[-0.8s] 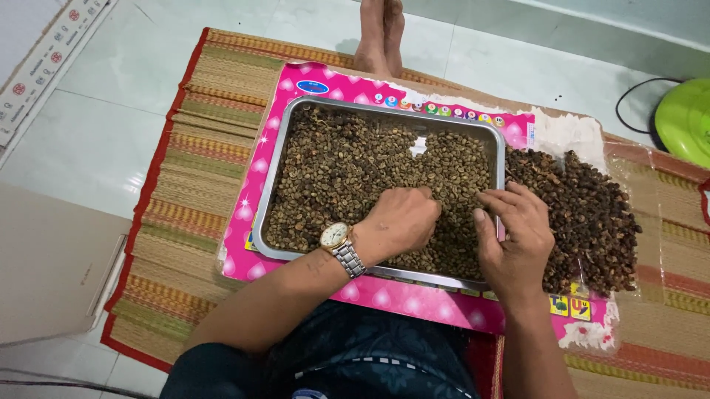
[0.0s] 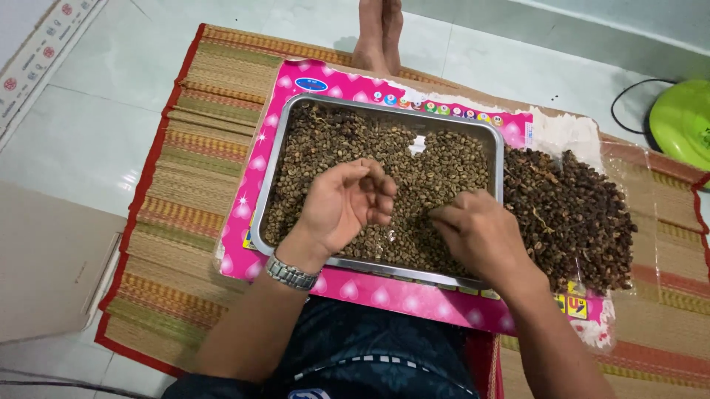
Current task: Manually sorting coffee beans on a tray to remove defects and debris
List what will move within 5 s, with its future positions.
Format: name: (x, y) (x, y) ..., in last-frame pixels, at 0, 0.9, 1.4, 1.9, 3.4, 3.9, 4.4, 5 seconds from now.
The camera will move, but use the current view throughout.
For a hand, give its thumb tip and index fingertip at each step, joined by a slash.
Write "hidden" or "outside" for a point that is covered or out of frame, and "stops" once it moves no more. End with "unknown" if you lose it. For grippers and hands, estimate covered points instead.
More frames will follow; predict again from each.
small dark coffee bean: hidden (483, 200) (495, 191) (483, 188) (499, 185) hidden hidden hidden
left hand: (368, 164)/(379, 175) (402, 216)/(401, 212) (408, 184)/(409, 193) (408, 217)/(414, 213) (399, 221)/(401, 221) (399, 209)/(399, 217) (398, 197)/(397, 207) (398, 190)/(393, 198)
right hand: (439, 222)/(440, 220) (479, 202)/(477, 200) (509, 189)/(500, 191) (495, 189)/(476, 183) (509, 187)/(499, 184) (519, 175)/(503, 188) (437, 213)/(434, 199) (411, 217)/(405, 211)

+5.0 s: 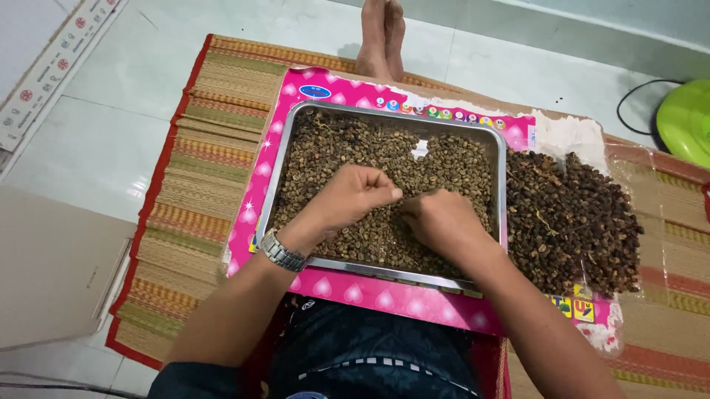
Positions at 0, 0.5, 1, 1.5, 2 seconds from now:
left hand: (397, 193)/(392, 201) (382, 209)/(388, 208) (399, 210)/(401, 215) (405, 213)/(398, 223) (406, 212)/(403, 221)
right hand: (411, 219)/(405, 214) (417, 210)/(414, 210) (514, 182)/(496, 170) (512, 168)/(494, 171) (500, 170)/(478, 176)

